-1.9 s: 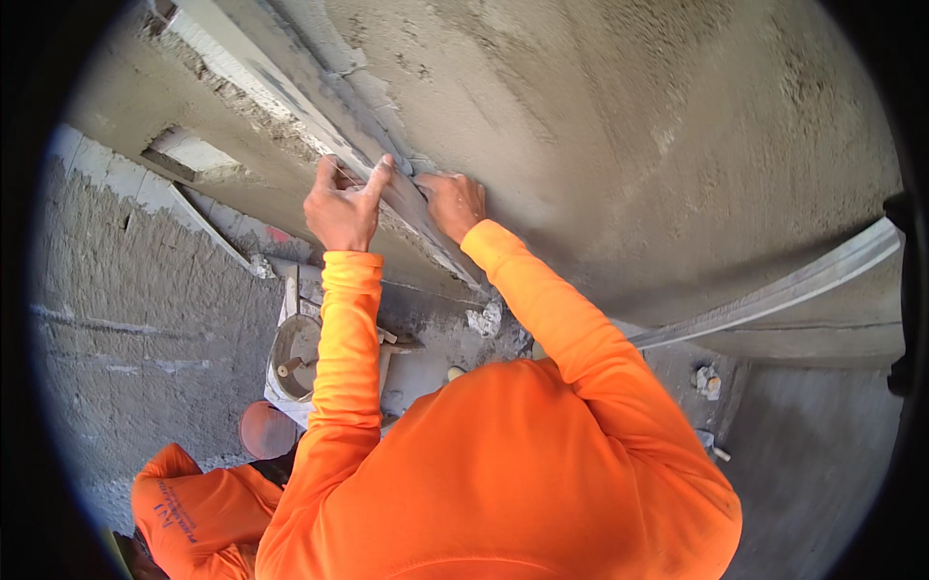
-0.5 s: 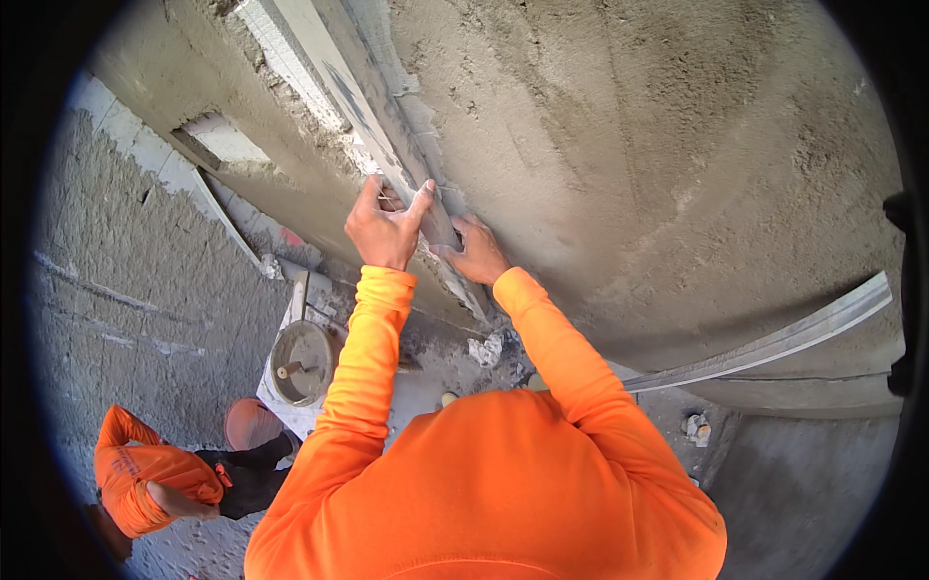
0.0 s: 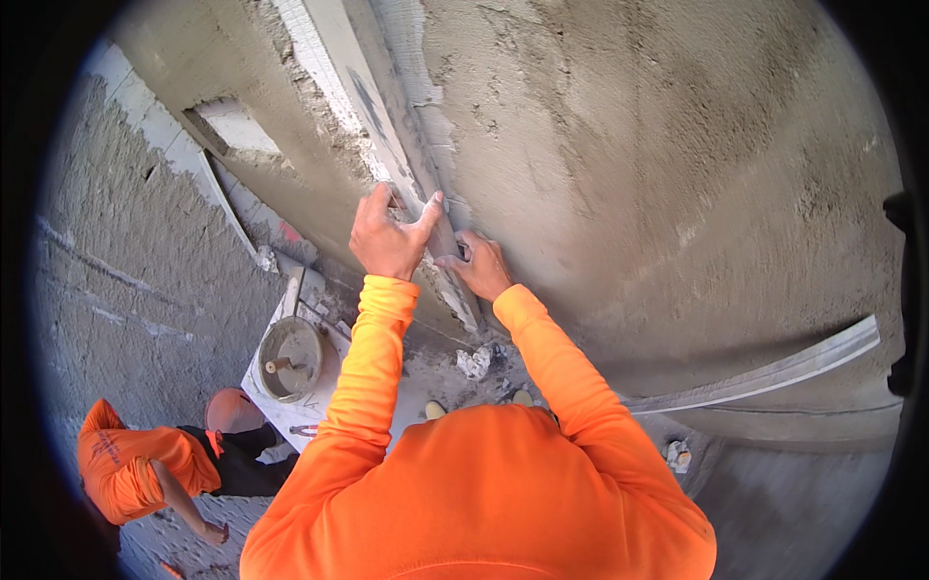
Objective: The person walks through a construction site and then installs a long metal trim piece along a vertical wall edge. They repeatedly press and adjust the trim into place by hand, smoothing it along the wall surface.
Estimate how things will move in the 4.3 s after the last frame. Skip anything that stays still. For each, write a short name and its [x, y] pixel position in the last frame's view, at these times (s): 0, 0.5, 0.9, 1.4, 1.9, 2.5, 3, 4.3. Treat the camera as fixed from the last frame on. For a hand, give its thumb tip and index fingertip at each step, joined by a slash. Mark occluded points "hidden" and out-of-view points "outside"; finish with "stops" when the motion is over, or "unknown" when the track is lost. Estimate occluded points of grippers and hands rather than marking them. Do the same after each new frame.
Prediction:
long metal trim piece: [377, 123] [406, 123] [408, 110] [403, 110] [404, 113] [404, 112] [393, 123] [383, 123]
left hand: [434, 199]/[399, 203] [429, 259]/[420, 259] [413, 273]/[402, 266] [425, 278]/[421, 260] [422, 285]/[417, 275] [441, 277]/[433, 277] [445, 240]/[417, 238] [446, 239]/[422, 244]
right hand: [437, 264]/[458, 239] [440, 262]/[462, 236] [440, 262]/[461, 234] [440, 262]/[461, 236] [441, 262]/[460, 239] [444, 263]/[459, 239] [447, 264]/[459, 241] [465, 269]/[466, 260]

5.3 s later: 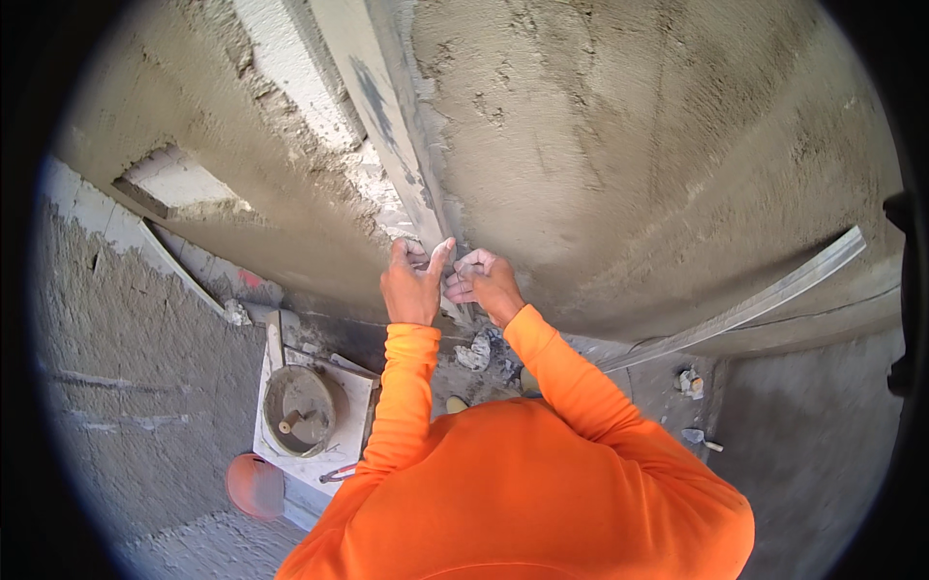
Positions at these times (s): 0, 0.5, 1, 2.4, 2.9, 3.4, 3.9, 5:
long metal trim piece: [380, 119] [391, 112] [365, 123] [345, 99] [378, 101] [413, 108] [411, 18] hidden
left hand: [448, 245]/[419, 257] [449, 246]/[420, 255] [435, 306]/[447, 289] [461, 237]/[464, 231] [423, 242]/[443, 223] [420, 236]/[443, 217] [422, 236]/[441, 221] [433, 191]/[449, 177]
right hand: [458, 266]/[457, 272] [459, 267]/[459, 268] [458, 267]/[456, 267] [455, 265]/[451, 266] [460, 263]/[448, 263] [458, 275]/[466, 269] [458, 269]/[464, 267] outside

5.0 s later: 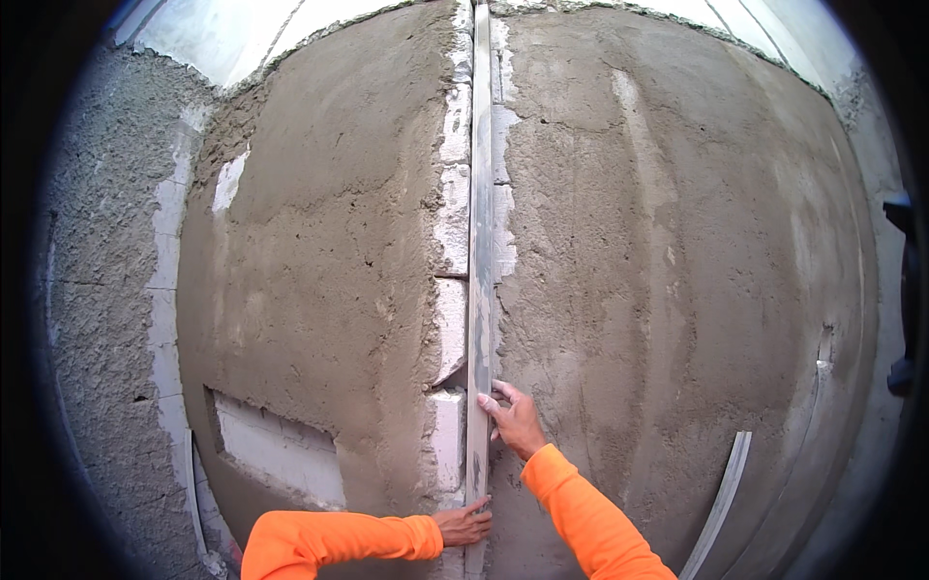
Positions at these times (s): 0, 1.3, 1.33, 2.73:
long metal trim piece: [480, 319] [476, 452] [476, 452] [487, 428]
left hand: [473, 534]/[482, 528] [491, 495]/[461, 444] [491, 493]/[461, 443] [506, 482]/[479, 450]
right hand: [479, 398]/[486, 383] [479, 387]/[485, 372] [480, 386]/[485, 371] outside

